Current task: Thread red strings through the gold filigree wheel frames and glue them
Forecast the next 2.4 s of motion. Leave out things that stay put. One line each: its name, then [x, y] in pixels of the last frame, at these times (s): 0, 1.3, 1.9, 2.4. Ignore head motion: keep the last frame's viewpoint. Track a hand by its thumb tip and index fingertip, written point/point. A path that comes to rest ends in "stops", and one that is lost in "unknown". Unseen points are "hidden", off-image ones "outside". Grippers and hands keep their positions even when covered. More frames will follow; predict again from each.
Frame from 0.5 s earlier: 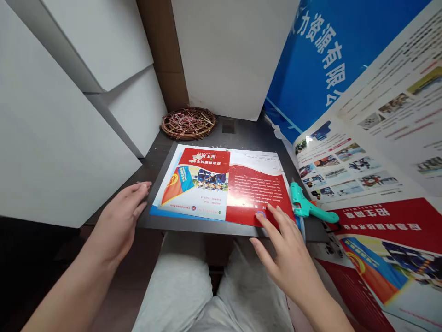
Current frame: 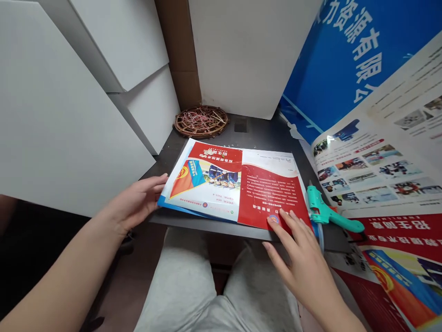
red and white brochure stack: [238, 185] [218, 199] stops
right hand: [268, 243]/[269, 221] [282, 230]/[278, 216] [248, 241]/[243, 222] [248, 241]/[244, 222]

